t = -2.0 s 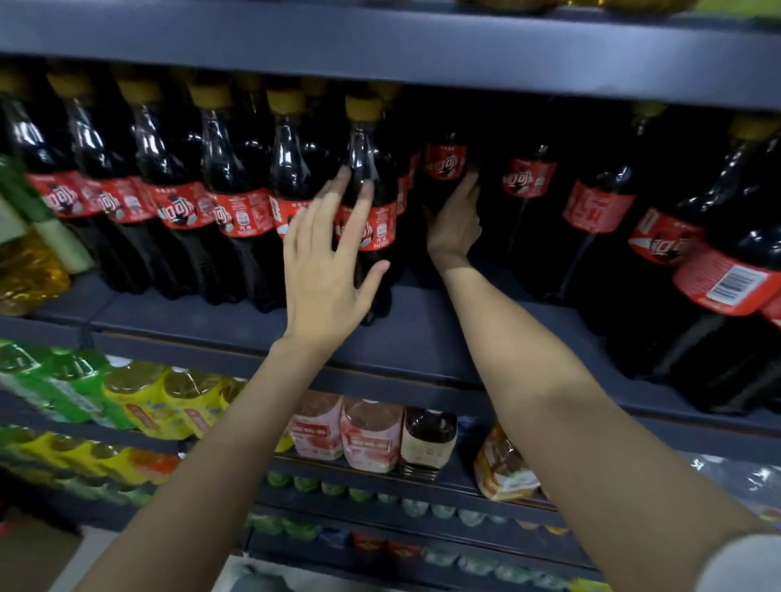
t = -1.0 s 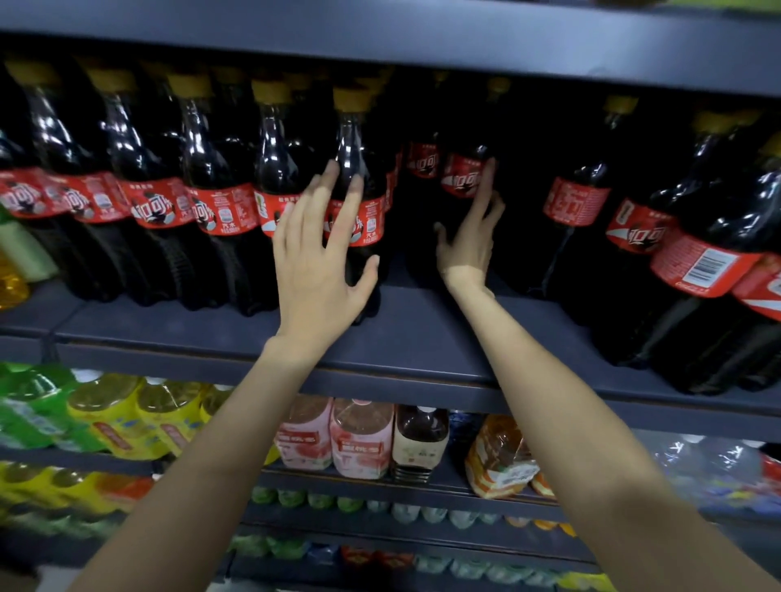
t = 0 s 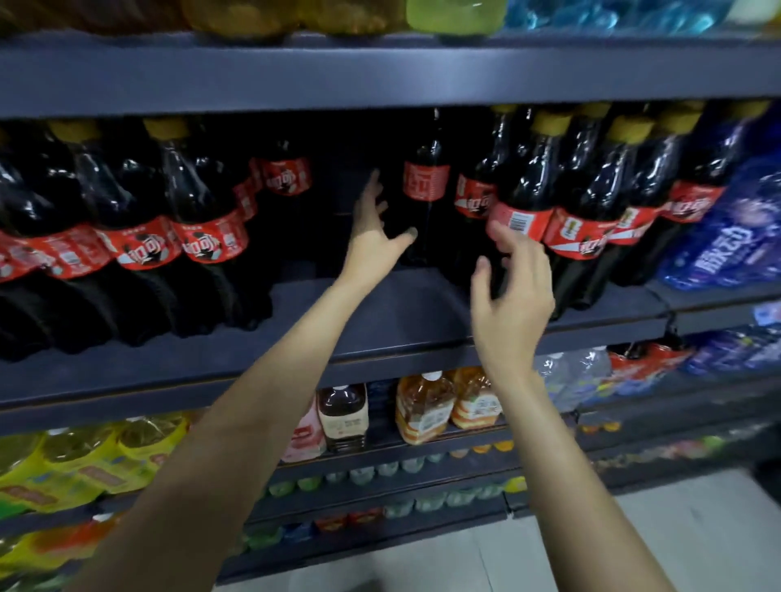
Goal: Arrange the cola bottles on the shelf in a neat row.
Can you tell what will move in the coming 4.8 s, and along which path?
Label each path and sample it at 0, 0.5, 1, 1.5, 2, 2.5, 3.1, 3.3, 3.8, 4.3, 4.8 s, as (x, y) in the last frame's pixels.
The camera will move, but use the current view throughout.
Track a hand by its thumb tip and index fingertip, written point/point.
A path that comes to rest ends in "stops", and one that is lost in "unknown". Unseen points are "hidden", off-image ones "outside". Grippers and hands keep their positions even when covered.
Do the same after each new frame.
cola bottle with red label: (425, 186) (421, 195) (374, 217) (306, 205) (295, 202) (273, 198) hidden hidden hidden hidden hidden
cola bottle with red label: (519, 222) (517, 226) (515, 229) (386, 212) (376, 216) (324, 231) (279, 231) stops
cola bottle with red label: (476, 195) (476, 195) (476, 195) (476, 195) (476, 195) (476, 195) (476, 195) (476, 195) (482, 198) (388, 192) (352, 163)
cola bottle with red label: (578, 234) (578, 234) (578, 234) (578, 234) (578, 234) (578, 234) (578, 234) (578, 234) (573, 236) (480, 221) (412, 177)
left hand: (415, 234)/(376, 174) (441, 228)/(401, 189) (405, 240)/(345, 207) (341, 221)/(268, 188) (322, 252)/(283, 189) (280, 272)/(263, 217) (251, 304)/(189, 248) (262, 296)/(220, 256) (503, 240)/(448, 177) (404, 222)/(352, 173) (360, 192)/(326, 154)
right hand: (490, 258)/(496, 228) (470, 272)/(538, 240) (475, 253)/(549, 237) (371, 252)/(421, 197) (350, 261)/(409, 198) (321, 284)/(349, 204) (295, 278)/(308, 218) (308, 277)/(320, 223) (546, 275)/(618, 242) (455, 261)/(512, 215) (397, 212)/(439, 174)

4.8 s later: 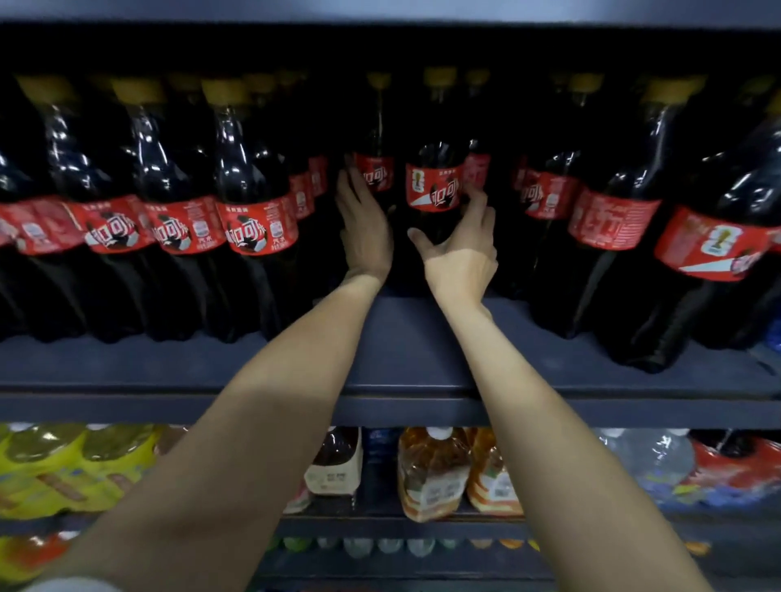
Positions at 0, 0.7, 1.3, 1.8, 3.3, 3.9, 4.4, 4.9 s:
cola bottle with red label: (372, 173) (359, 161) (381, 162) (381, 162) hidden hidden hidden hidden
cola bottle with red label: (434, 189) (429, 183) (352, 173) (351, 176) hidden hidden hidden hidden
cola bottle with red label: (476, 171) (476, 171) (476, 171) (465, 173) (346, 194) stops
cola bottle with red label: (613, 220) (613, 220) (613, 220) (613, 220) (613, 220) (610, 215) (594, 218) (302, 243)
cola bottle with red label: (714, 244) (714, 244) (714, 244) (714, 244) (714, 244) (705, 251) (706, 252) (449, 237)
left hand: (380, 207)/(345, 163) (378, 237)/(362, 171) (294, 283)/(312, 251) (419, 222)/(393, 173) (541, 270)/(516, 219) (610, 272)/(557, 212) (617, 264)/(540, 212) (328, 310)/(243, 242)
right hand: (412, 226)/(467, 186) (419, 244)/(461, 181) (340, 233)/(381, 182) (449, 231)/(489, 172) (663, 282)/(660, 250) (663, 300)/(733, 249) (664, 297)/(728, 248) (422, 284)/(474, 238)

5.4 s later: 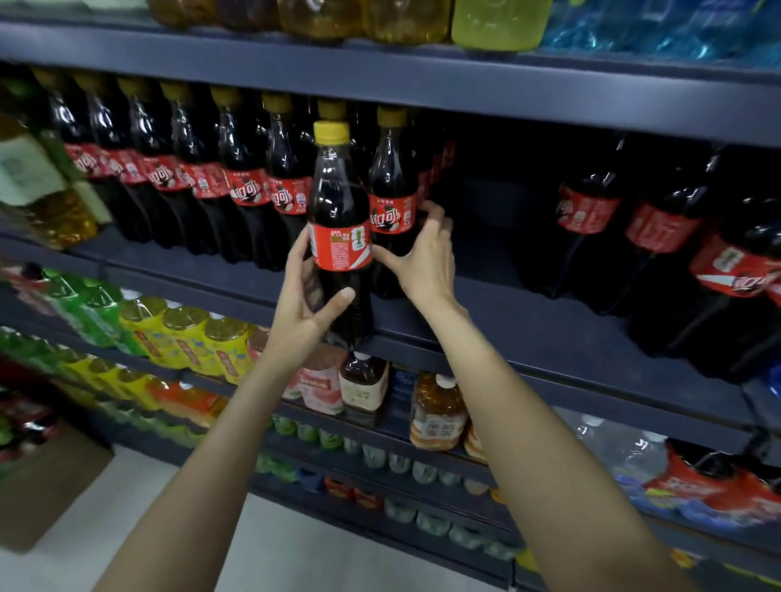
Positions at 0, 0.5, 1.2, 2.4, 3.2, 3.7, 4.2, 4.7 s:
cola bottle with red label: (340, 244) (503, 233) (477, 167) (472, 161) hidden hidden hidden hidden
cola bottle with red label: (586, 210) (586, 210) (586, 210) (534, 205) (468, 176) (467, 175) (467, 175) hidden
cola bottle with red label: hidden hidden (587, 186) (587, 186) (587, 186) (578, 187) (544, 212) (468, 198)
cola bottle with red label: (736, 269) (736, 269) (736, 269) (736, 269) (736, 269) (736, 269) (728, 267) (713, 266)
left hand: (356, 287)/(314, 231) (425, 247)/(414, 204) (402, 259)/(365, 192) (398, 265)/(366, 200) (437, 262)/(423, 212) (580, 234)/(543, 175) (568, 250)/(524, 189) (497, 233)/(439, 185)
right hand: (368, 242)/(422, 206) (477, 246)/(523, 199) (464, 215)/(504, 169) (504, 233)/(581, 177) (457, 216)/(499, 161) (622, 271)/(628, 244) (704, 264)/outside (680, 263)/outside

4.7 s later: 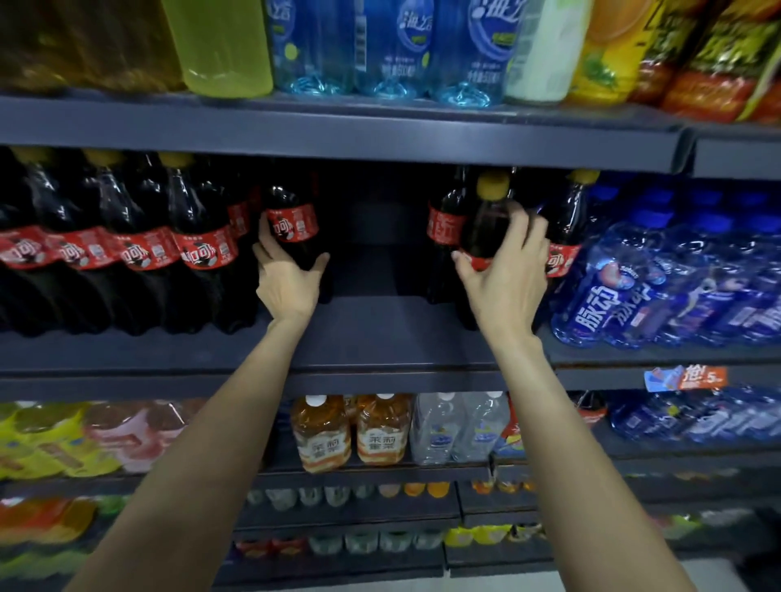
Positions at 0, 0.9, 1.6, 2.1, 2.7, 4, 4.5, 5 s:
cola bottle with red label: (488, 250) (352, 260) (265, 248) stops
cola bottle with red label: (560, 258) (560, 258) (560, 258) (560, 258) (547, 254) (408, 221) (364, 215) (329, 205)
cola bottle with red label: (447, 226) (447, 226) (447, 226) (447, 226) (449, 227) (342, 184) (336, 192) hidden
left hand: (327, 252)/(260, 216) (305, 278)/(264, 239) (231, 291)/(183, 248) (337, 318)/(351, 296) (454, 266)/(428, 216) (359, 215)/(320, 187) (332, 282)/(337, 250) (279, 281)/(254, 237)
right hand: (458, 253)/(508, 211) (333, 287)/(375, 204) (250, 273)/(290, 211) (372, 292)/(380, 262) (513, 280)/(580, 240) (392, 247)/(432, 199) (350, 254)/(393, 195) (316, 247)/(358, 197)

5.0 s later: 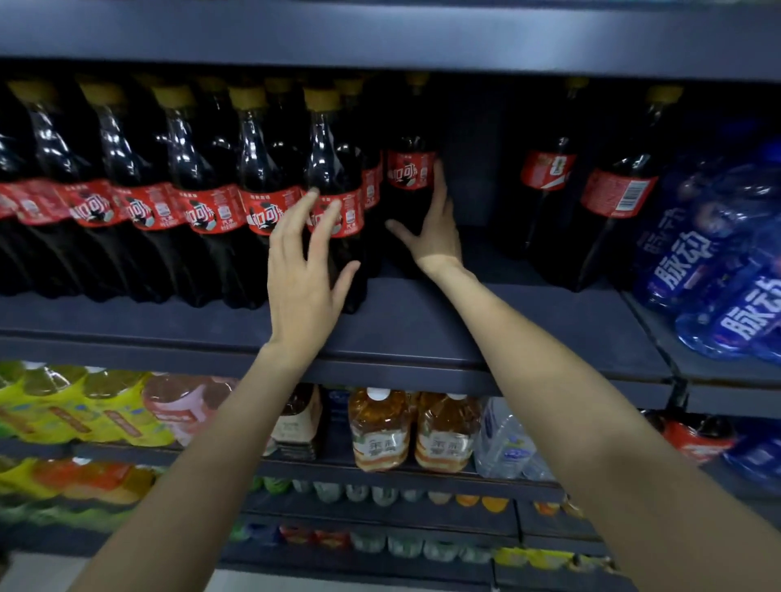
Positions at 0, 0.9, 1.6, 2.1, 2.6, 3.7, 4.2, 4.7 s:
cola bottle with red label: (617, 193) (494, 200) (419, 197) (409, 197) (407, 192) hidden hidden (426, 186)
cola bottle with red label: (547, 170) (547, 170) (547, 170) (547, 170) (547, 170) (407, 223) (394, 221) (395, 219)
left hand: (350, 254)/(328, 200) (361, 254)/(308, 205) (361, 255)/(313, 202) (360, 257)/(310, 203) (360, 258)/(312, 203) (349, 264)/(310, 204) (409, 252)/(352, 180) (415, 242)/(350, 184)
right hand: (388, 221)/(439, 164) (448, 254)/(521, 202) (405, 254)/(439, 202) (379, 257)/(432, 215) (389, 257)/(436, 201) (368, 277)/(431, 236) (386, 286)/(422, 237) (403, 280)/(440, 212)

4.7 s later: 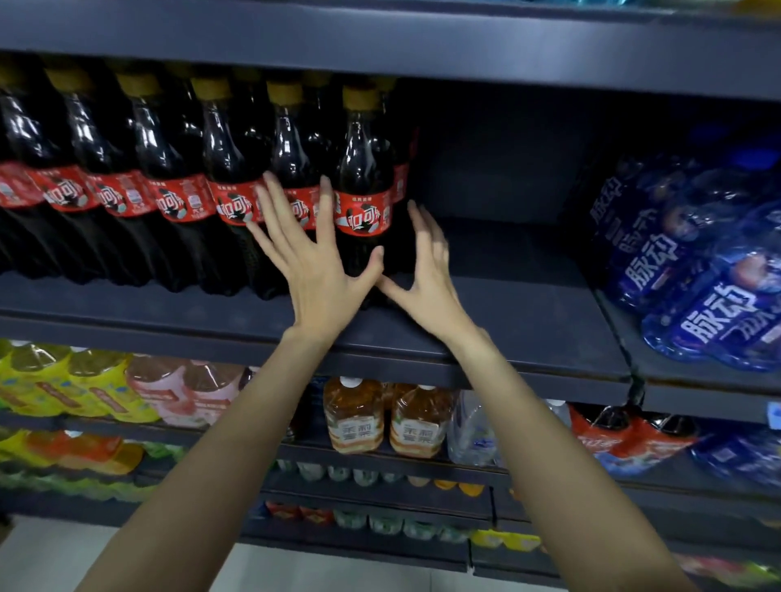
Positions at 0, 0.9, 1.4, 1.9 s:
left hand: (384, 236)/(318, 176) (386, 231)/(318, 170) (372, 243)/(317, 178) (238, 277)/(194, 204)
right hand: (374, 272)/(412, 206) (403, 198)/(414, 172) (409, 240)/(417, 193) (329, 285)/(391, 235)

